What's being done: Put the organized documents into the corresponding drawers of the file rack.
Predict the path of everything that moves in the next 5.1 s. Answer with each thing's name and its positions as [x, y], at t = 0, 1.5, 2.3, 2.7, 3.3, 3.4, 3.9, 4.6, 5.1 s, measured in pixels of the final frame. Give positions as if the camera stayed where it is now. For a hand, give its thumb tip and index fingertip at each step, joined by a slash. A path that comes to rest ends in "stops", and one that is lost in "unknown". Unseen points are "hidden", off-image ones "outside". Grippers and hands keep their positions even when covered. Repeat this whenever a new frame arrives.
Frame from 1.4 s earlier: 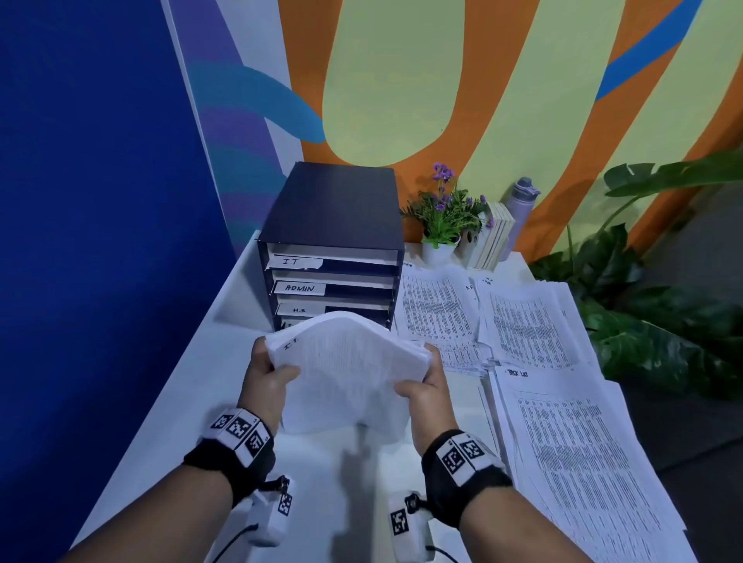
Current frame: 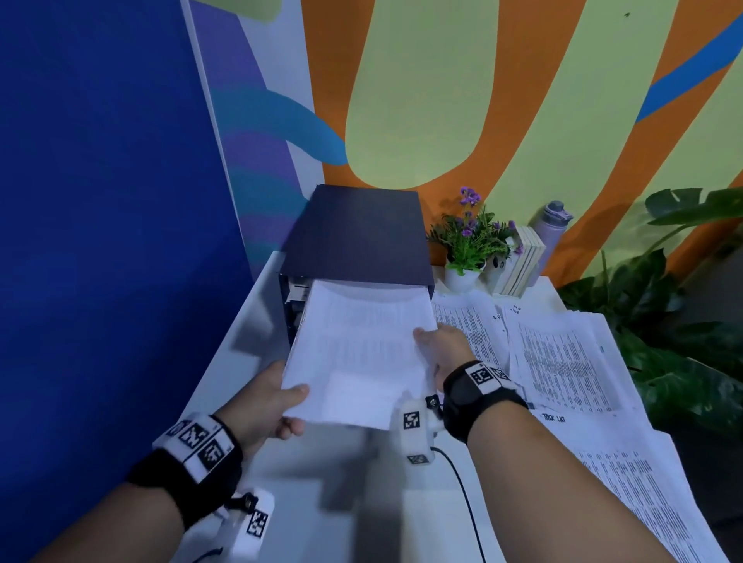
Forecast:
paper stack marked IT: [361, 352] [358, 289] stops
paper stack marked Task List: [633, 493] [632, 518] [608, 554] [551, 538] [428, 450] [411, 413] [403, 460] [390, 437] [393, 443]
left hand: [305, 382]/[311, 368] [440, 463]/[430, 446] [504, 529]/[486, 508] [455, 520]/[450, 510] [372, 444]/[366, 425] [345, 413]/[343, 399] [308, 371]/[306, 371] [316, 403]/[313, 376] [337, 401]/[315, 373]
right hand: [417, 334]/[412, 332] [633, 496]/[649, 475] [634, 550]/[652, 539] [572, 533]/[602, 518] [459, 454]/[464, 412] [449, 430]/[461, 388] [442, 390]/[449, 343] [434, 424]/[438, 381] [443, 409]/[465, 347]

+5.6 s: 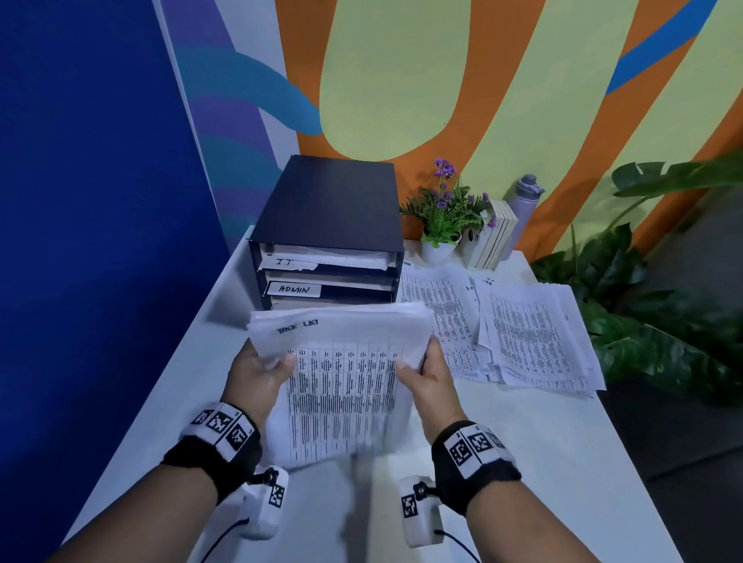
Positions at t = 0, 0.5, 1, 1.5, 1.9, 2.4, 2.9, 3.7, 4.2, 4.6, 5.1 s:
paper stack marked Task List: [342, 383] [330, 436] [324, 376] [334, 344] [331, 333] hidden hidden hidden hidden hidden hidden
paper stack marked Admin: [447, 316] [447, 316] [447, 316] [447, 316] [447, 316] [447, 316] [437, 313] [441, 327] [418, 395] [357, 453] [350, 451]
paper stack marked HR: [537, 335] [537, 335] [537, 335] [537, 335] [537, 335] [537, 335] [531, 329] [520, 337] [507, 392] [482, 434] [492, 433]
left hand: [291, 357]/[288, 337] [293, 455]/[281, 423] [279, 398]/[280, 378] [301, 349]/[297, 350] [296, 333]/[289, 336] [312, 348]/[315, 335] [411, 341]/[386, 357] [408, 369]/[401, 366] [382, 461]/[372, 440] [318, 519]/[294, 478] [288, 468]/[297, 443]
right hand: [392, 364]/[407, 332] [380, 405]/[380, 395] [367, 354]/[383, 347] [375, 358]/[386, 352] [367, 338]/[369, 337] [391, 351]/[384, 336] [556, 363]/[567, 346] [570, 385]/[579, 370] [573, 443]/[573, 431] [536, 484]/[570, 439] [449, 463]/[462, 428]

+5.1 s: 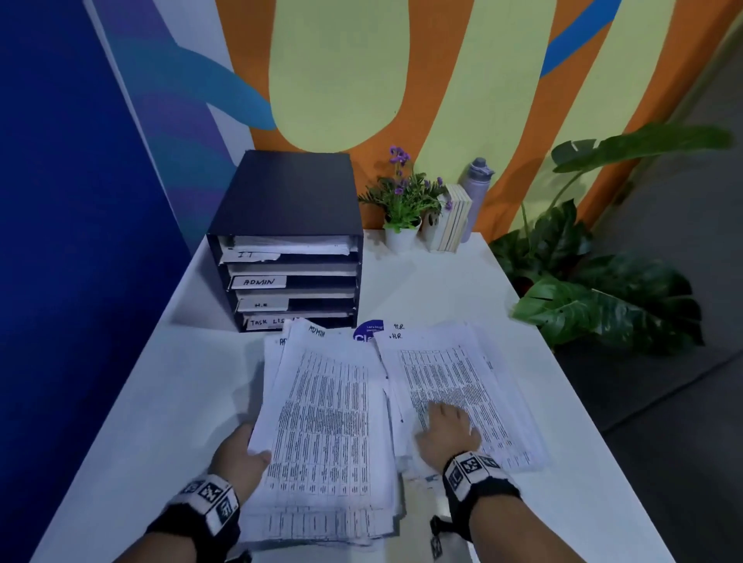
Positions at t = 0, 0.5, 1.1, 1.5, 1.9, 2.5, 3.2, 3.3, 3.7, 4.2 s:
paper stack marked Admin: [325, 430] [258, 329] [251, 359] [275, 358] [283, 331] [282, 345] [277, 360] [274, 380] [286, 334] [294, 280]
left hand: [266, 454]/[272, 429] [215, 374]/[210, 377] [151, 307]/[175, 313] [230, 359]/[196, 314] [236, 329]/[232, 304] [205, 298]/[212, 295] [219, 340]/[217, 324] [222, 352]/[219, 338] [229, 381]/[235, 362] [253, 282]/[253, 281]
right hand: [422, 430]/[432, 397] [322, 344]/[325, 310] [299, 316]/[295, 284] [332, 330]/[338, 285] [331, 325]/[341, 287] [335, 321]/[343, 271] [325, 323]/[337, 301] [326, 335]/[334, 318] [335, 300]/[343, 296] [334, 292]/[347, 268]

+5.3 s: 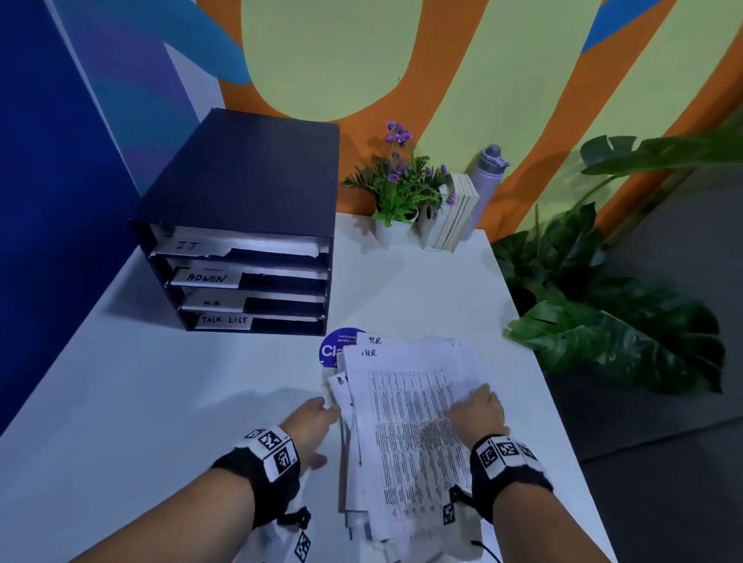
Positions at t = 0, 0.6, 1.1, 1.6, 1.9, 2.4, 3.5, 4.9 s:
paper stack marked HR: [412, 439] [413, 454] [332, 399] outside outside [140, 546] outside [138, 499]
left hand: [338, 410]/[326, 399] [368, 438]/[346, 411] [271, 395]/[259, 359] [127, 374]/[121, 374] [113, 352]/[110, 362] [166, 429]/[132, 378] [90, 395]/[109, 345] [163, 369]/[103, 362]
right hand: [462, 405]/[486, 386] [454, 431]/[454, 413] [382, 387]/[387, 356] [297, 402]/[310, 340] [293, 383]/[297, 318] [304, 442]/[325, 363] [310, 401]/[293, 370] [302, 423]/[306, 379]

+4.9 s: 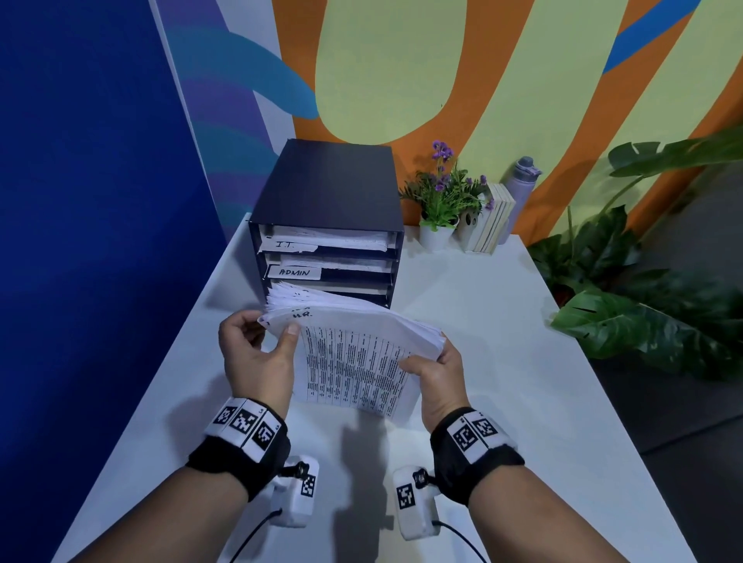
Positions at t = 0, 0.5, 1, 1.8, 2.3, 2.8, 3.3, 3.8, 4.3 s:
paper stack marked HR: [354, 354] [353, 352] [351, 359] [348, 357] [338, 350] [315, 384] [324, 325] [332, 294] [338, 287]
left hand: [294, 325]/[261, 314] [282, 328]/[277, 315] [296, 335]/[281, 287] [308, 354]/[283, 311] [304, 354]/[287, 335] [274, 373]/[265, 361] [277, 338]/[279, 317] [299, 298]/[296, 298] [291, 302]/[299, 300]
right hand: [399, 367]/[401, 333] [398, 366]/[397, 333] [402, 356]/[404, 324] [408, 327]/[410, 296] [382, 354]/[405, 307] [364, 351]/[363, 337] [363, 307]/[367, 308] [363, 304]/[364, 298] [365, 308]/[357, 309]

